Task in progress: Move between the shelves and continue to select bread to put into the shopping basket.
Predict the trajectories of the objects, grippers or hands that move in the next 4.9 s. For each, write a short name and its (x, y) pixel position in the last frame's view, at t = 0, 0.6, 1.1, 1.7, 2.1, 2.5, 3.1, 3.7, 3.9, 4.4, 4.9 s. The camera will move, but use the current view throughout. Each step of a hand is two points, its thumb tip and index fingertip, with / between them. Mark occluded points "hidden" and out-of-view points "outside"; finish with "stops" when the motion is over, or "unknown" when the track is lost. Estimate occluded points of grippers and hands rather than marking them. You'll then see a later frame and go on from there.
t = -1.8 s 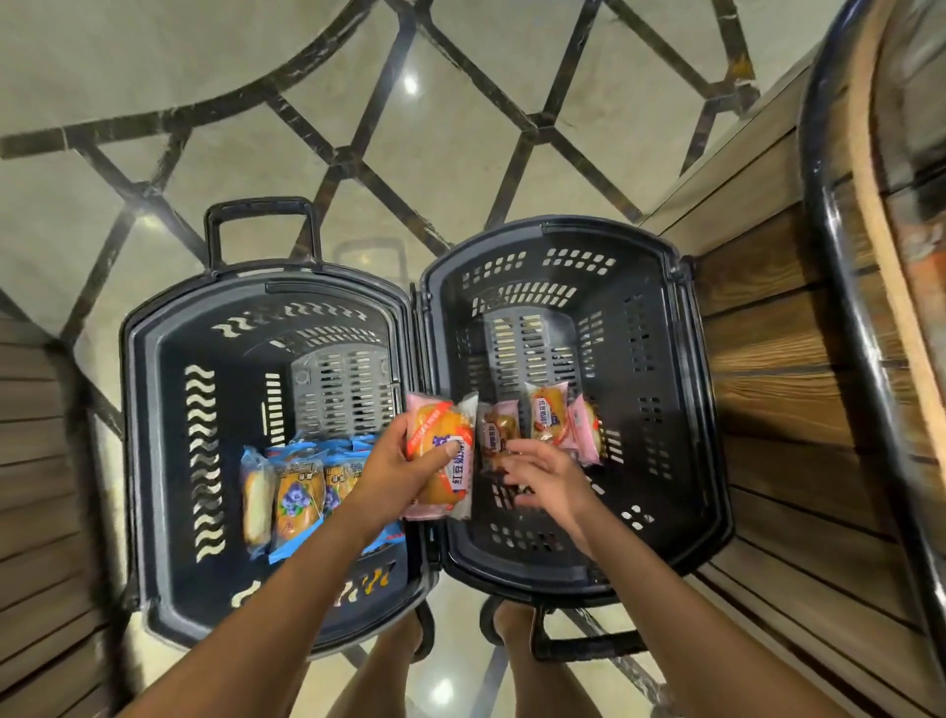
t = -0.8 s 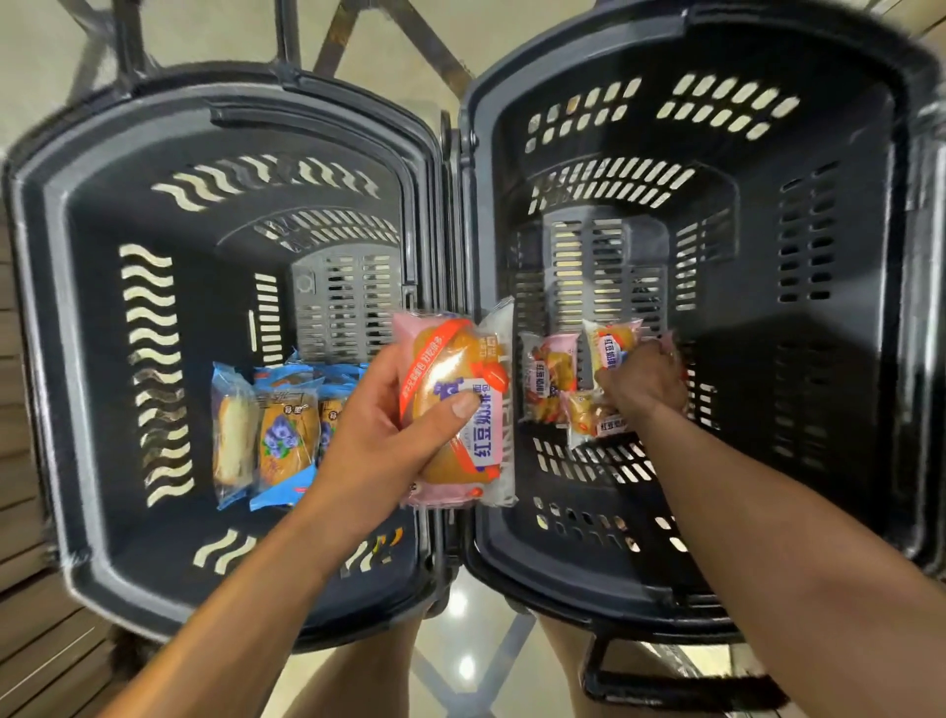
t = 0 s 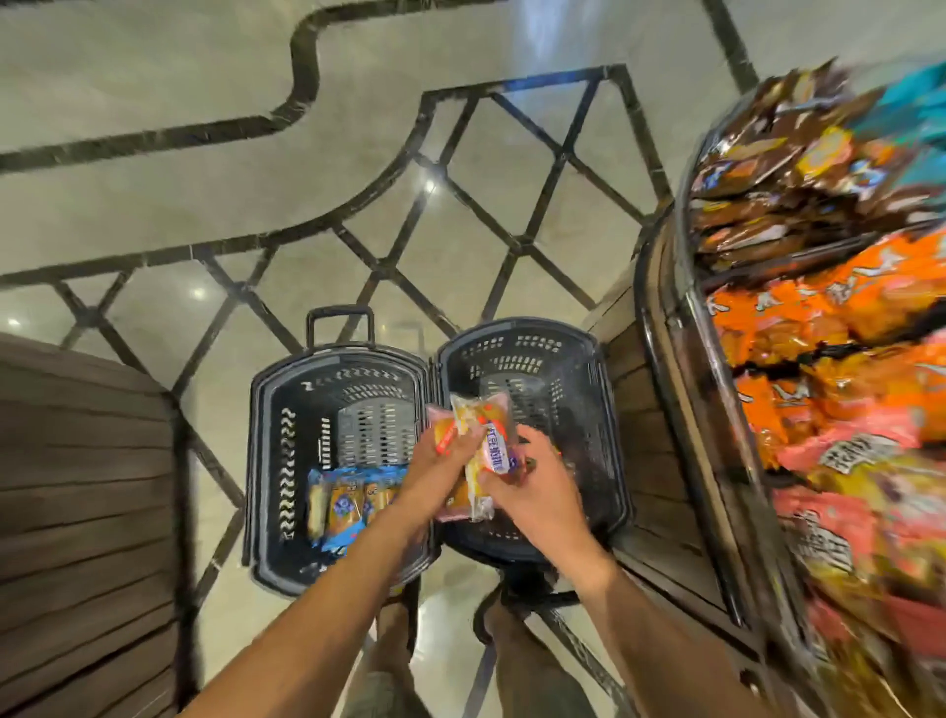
pink-wrapped red bean bread: (451, 462) (473, 553) outside outside outside outside outside outside outside outside outside
pink-wrapped red bean bread: (489, 449) (535, 694) outside hidden outside outside outside outside outside outside outside
left hand: (481, 428)/(487, 436) (536, 681)/(537, 554) outside unknown
right hand: (478, 479)/(502, 436) (543, 658)/(531, 629) outside unknown

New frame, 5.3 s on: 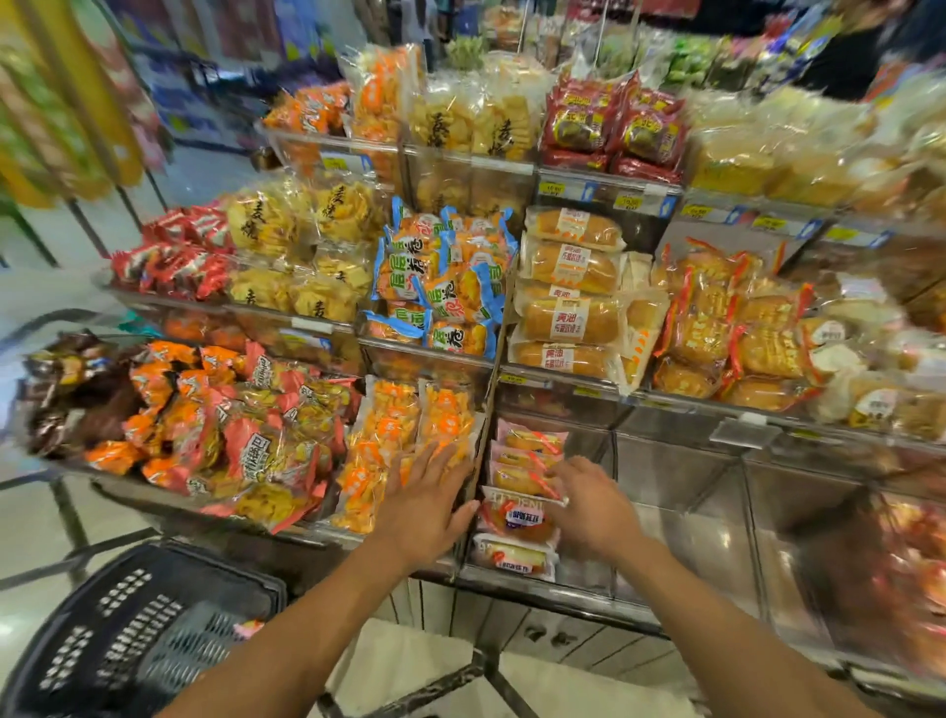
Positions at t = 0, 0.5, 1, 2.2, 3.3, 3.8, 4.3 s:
pink-wrapped red bean bread: hidden hidden hidden (244, 695) (99, 711) outside outside
pink-wrapped red bean bread: hidden hidden hidden outside outside outside (212, 716)
left hand: (476, 497)/(472, 455) (313, 665)/(303, 592) outside outside outside/(82, 708) outside outside
right hand: (543, 504)/(544, 472) (393, 600)/(400, 528) (71, 706)/(77, 631) (247, 670)/(247, 669) (109, 717)/(115, 701) (168, 697)/(169, 708) outside/(236, 710)

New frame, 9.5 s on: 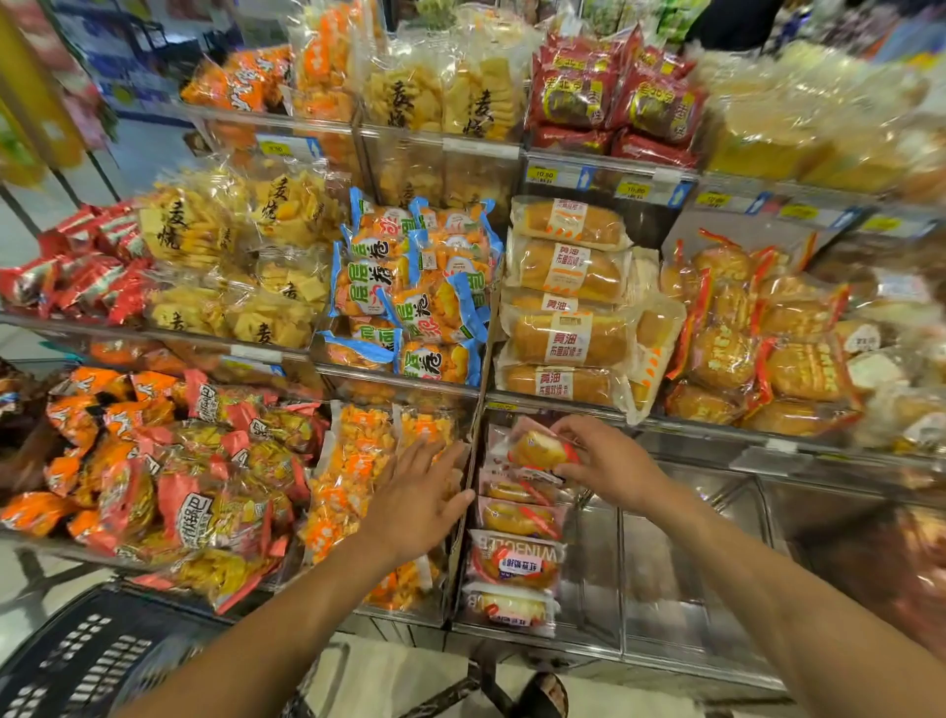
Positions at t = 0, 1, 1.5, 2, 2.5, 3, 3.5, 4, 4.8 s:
pink-wrapped red bean bread: (538, 449) (524, 473) (509, 471) (522, 485) stops
pink-wrapped red bean bread: (231, 677) (231, 677) (231, 677) (231, 677) (231, 677) (231, 677) (220, 680) (203, 704) outside
left hand: (472, 492)/(460, 445) (462, 513)/(464, 472) (416, 568)/(414, 503) outside outside outside outside outside outside
right hand: (554, 474)/(552, 437) (515, 470)/(528, 454) (506, 526)/(505, 477) (209, 713)/(204, 631) outside outside/(129, 705) (212, 687)/(214, 675) (196, 716)/(215, 692) outside

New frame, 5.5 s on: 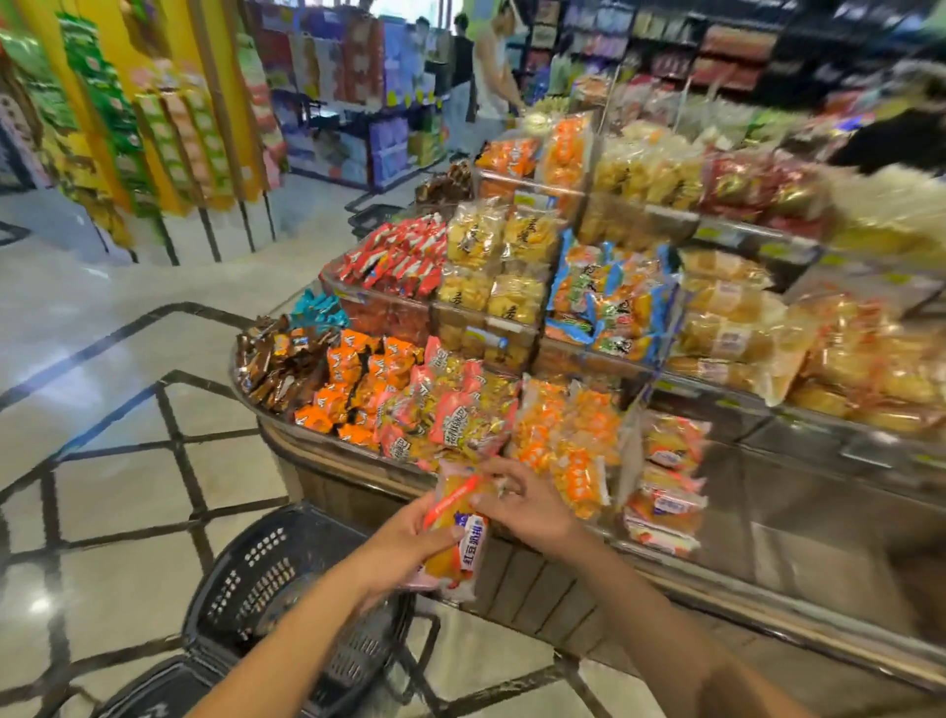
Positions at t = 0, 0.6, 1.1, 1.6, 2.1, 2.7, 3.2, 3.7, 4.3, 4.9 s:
pink-wrapped red bean bread: (455, 530) (726, 527) (692, 449) (670, 452) (685, 449) stops
left hand: (465, 534)/(466, 503) (751, 550)/(725, 524) (684, 457)/(670, 427) (665, 458)/(653, 438) (670, 485)/(663, 456) (571, 557)/(556, 505) outside/(228, 675) outside outside outside
right hand: (467, 498)/(477, 474) (754, 520)/(757, 495) (705, 454)/(712, 446) (683, 460)/(692, 442) (706, 470)/(716, 458) (632, 515)/(628, 461) (329, 628)/(321, 559) outside outside outside

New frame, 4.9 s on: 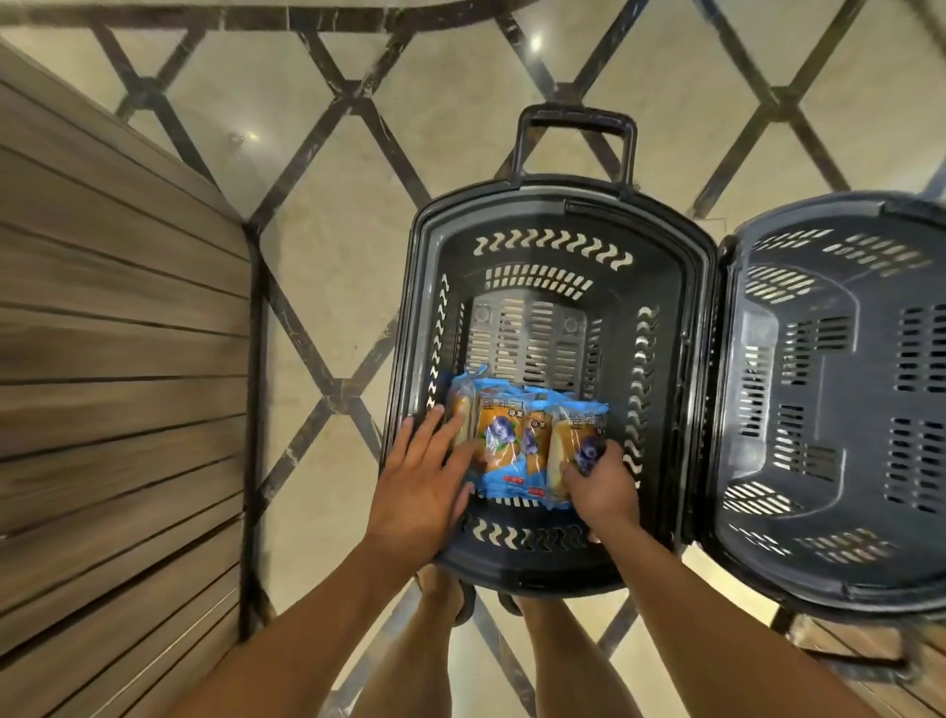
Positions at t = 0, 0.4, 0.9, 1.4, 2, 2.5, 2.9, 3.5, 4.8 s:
blue-wrapped blueberry bread: (576, 449) (511, 473) (356, 493) (340, 494) (341, 537) hidden hidden hidden hidden
blue-wrapped blueberry bread: (463, 415) (463, 415) (463, 415) (459, 427) (564, 455) hidden hidden hidden hidden
left hand: (469, 485)/(471, 441) (496, 464)/(508, 471) (376, 487)/(370, 470) (351, 491)/(350, 473) (379, 533)/(383, 479) unknown
right hand: (564, 466)/(594, 450) (495, 507)/(522, 452) (462, 441)/(471, 447) (456, 430)/(471, 425) (618, 479)/(620, 480) unknown

